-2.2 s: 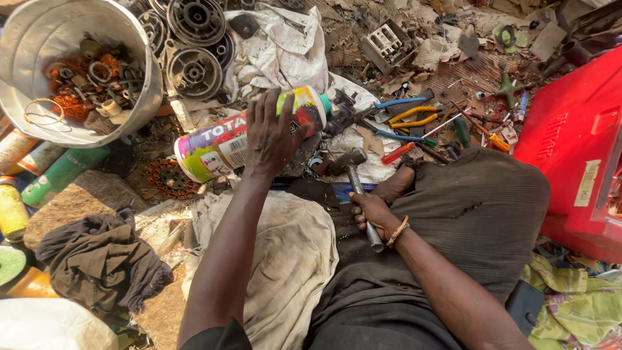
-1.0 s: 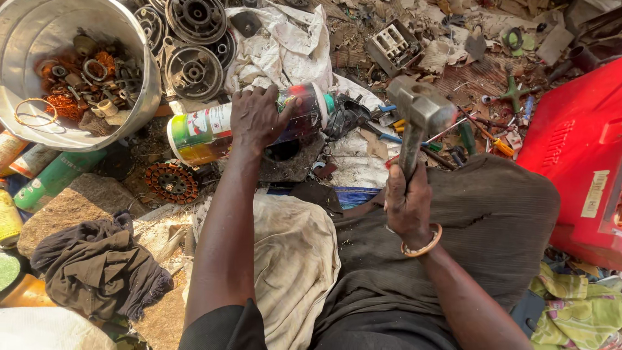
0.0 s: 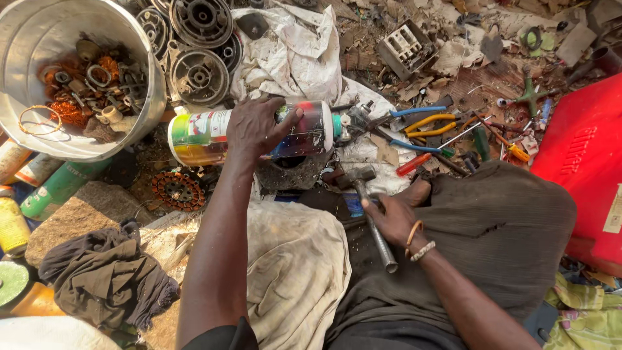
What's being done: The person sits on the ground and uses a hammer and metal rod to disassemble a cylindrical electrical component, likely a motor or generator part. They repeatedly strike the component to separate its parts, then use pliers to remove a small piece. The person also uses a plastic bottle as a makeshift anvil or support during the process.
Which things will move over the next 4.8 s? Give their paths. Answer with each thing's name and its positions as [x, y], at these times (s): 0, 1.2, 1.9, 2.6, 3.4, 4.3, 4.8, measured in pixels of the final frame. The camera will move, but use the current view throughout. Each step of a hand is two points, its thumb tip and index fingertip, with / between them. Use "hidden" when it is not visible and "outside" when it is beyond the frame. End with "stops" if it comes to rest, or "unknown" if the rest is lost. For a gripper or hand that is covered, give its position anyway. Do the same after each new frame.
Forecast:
black lever valve with long grey tube: [355, 124] [352, 155] [352, 151] [362, 152] [355, 151] [348, 155] [349, 154]
right hand: [365, 203]/[374, 198] [360, 173]/[354, 163] [365, 138]/[358, 141] [381, 160]/[374, 149] [365, 163]/[358, 150] [350, 160]/[351, 150] [352, 171]/[353, 132]

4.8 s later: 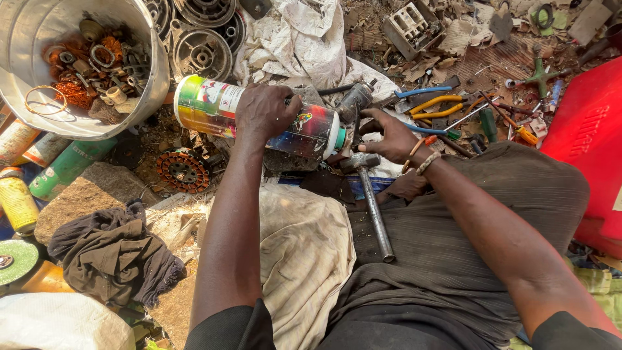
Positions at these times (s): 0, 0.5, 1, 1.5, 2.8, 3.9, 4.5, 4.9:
black lever valve with long grey tube: [356, 136] [355, 134] [358, 138] [355, 143] [359, 149] [357, 143] [356, 148] [360, 148]
right hand: [358, 153]/[360, 114] [361, 145]/[358, 122] [353, 154]/[368, 117] [362, 151]/[358, 119] [367, 165]/[367, 145] [366, 157]/[368, 154] [371, 159]/[373, 153] [365, 166]/[377, 162]

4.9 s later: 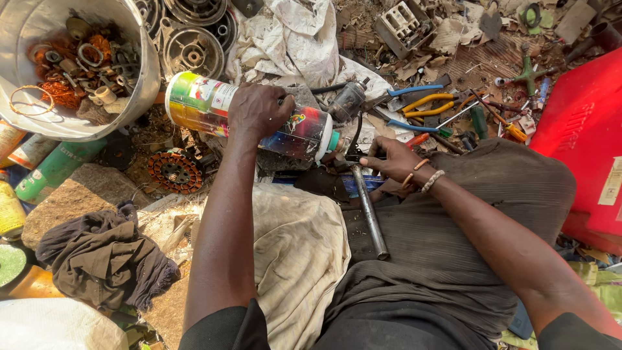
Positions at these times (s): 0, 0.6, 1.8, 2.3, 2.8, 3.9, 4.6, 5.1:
colorful cylindrical canister with teal neck: [250, 118] [253, 125] [258, 121] [262, 125] [270, 129] [247, 137] [242, 141] [177, 119]
black lever valve with long grey tube: [355, 150] [364, 154] [433, 144] [455, 122] [413, 75] [397, 92] stops
left hand: [292, 101]/[283, 109] [294, 101]/[286, 105] [299, 102]/[291, 105] [296, 104]/[289, 109] [303, 106]/[293, 111] [287, 107]/[278, 94] [307, 155]/[306, 99] [212, 105]/[108, 46]
right hand: [360, 167]/[371, 162] [384, 165]/[380, 154] [505, 153]/[500, 140] [537, 135]/[531, 122] [468, 108]/[480, 90] [329, 145]/[334, 121] [329, 147]/[338, 97] [374, 175]/[384, 138]

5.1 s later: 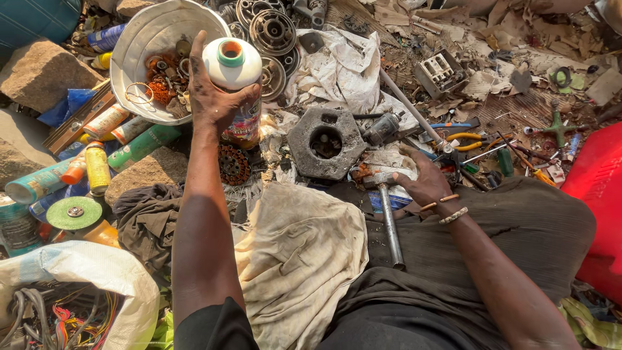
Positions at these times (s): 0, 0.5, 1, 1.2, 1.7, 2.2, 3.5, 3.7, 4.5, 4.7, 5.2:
colorful cylindrical canister with teal neck: [236, 95] [240, 90] [242, 90] [248, 90] [286, 111] [277, 111] [271, 103] stops
black lever valve with long grey tube: [421, 119] [421, 119] [421, 119] [421, 119] [421, 119] [415, 112] [405, 125] [398, 126] [384, 154] [370, 157] [368, 156]
left hand: [263, 91]/[204, 34] [258, 91]/[211, 36] [270, 94]/[216, 34] [277, 93]/[222, 40] [328, 120]/[325, 74] [328, 131]/[328, 87] [393, 103]/[394, 92] [380, 102]/[382, 95] [371, 160]/[364, 138] [400, 167]/[404, 142] [394, 156]/[402, 143]
right hand: [388, 175]/[402, 147] [371, 128]/[410, 106] [444, 132]/[393, 129] [457, 134]/[409, 130] [517, 118]/[493, 125] [428, 160]/[456, 135] [429, 160]/[429, 136] [423, 165]/[420, 142] [441, 167]/[440, 143] [434, 166]/[437, 145] [439, 161]/[438, 142]

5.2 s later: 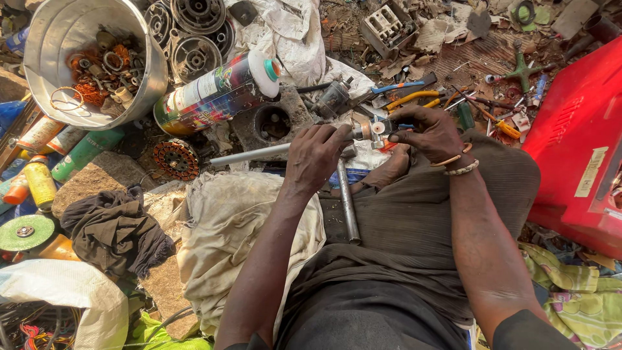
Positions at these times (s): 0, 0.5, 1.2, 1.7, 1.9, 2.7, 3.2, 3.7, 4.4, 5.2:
black lever valve with long grey tube: [311, 145] [299, 139] [312, 135] [299, 133] [300, 135] [326, 136] [332, 121] [294, 101] [287, 95] [315, 85]
left hand: [341, 140]/[347, 125] [338, 128]/[338, 113] [350, 137]/[342, 111] [336, 136]/[337, 121] [340, 142]/[332, 128] [344, 148]/[337, 120] [339, 142]/[337, 143] [321, 109]/[323, 99] [357, 139]/[339, 114] [350, 150]/[333, 143]
right hand: [393, 138]/[390, 117] [376, 127]/[366, 127] [374, 130]/[369, 123] [385, 126]/[377, 103] [371, 123]/[373, 109] [380, 120]/[390, 105] [389, 115]/[399, 98] [392, 110]/[388, 102] [372, 125]/[358, 132] [381, 113]/[369, 131]

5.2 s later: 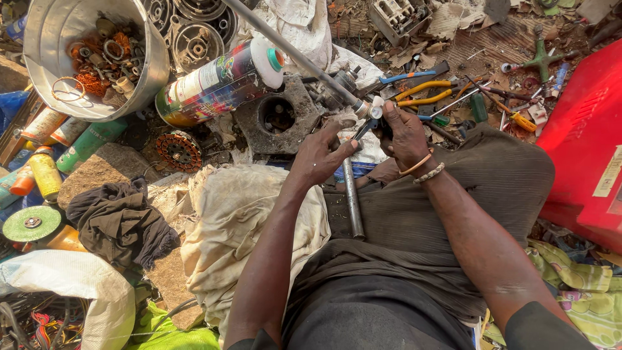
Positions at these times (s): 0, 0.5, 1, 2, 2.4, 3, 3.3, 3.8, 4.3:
black lever valve with long grey tube: [321, 75] [295, 104] [295, 145] [275, 148] [275, 145] [267, 147] [266, 146] [272, 149] [307, 128]
left hand: [358, 143]/[340, 135] [334, 124]/[350, 108] [337, 144]/[334, 137] [282, 146]/[270, 148] [276, 146]/[269, 148] [276, 144]/[269, 148] [276, 143]/[269, 148] [283, 151]/[268, 155] [312, 136]/[294, 134]
right hand: [391, 104]/[377, 123] [376, 115]/[370, 136] [368, 124]/[369, 147] [384, 116]/[390, 104] [353, 152]/[357, 151] [305, 135]/[318, 120] [306, 130]/[320, 115] [342, 124]/[364, 90] [384, 120]/[382, 110]

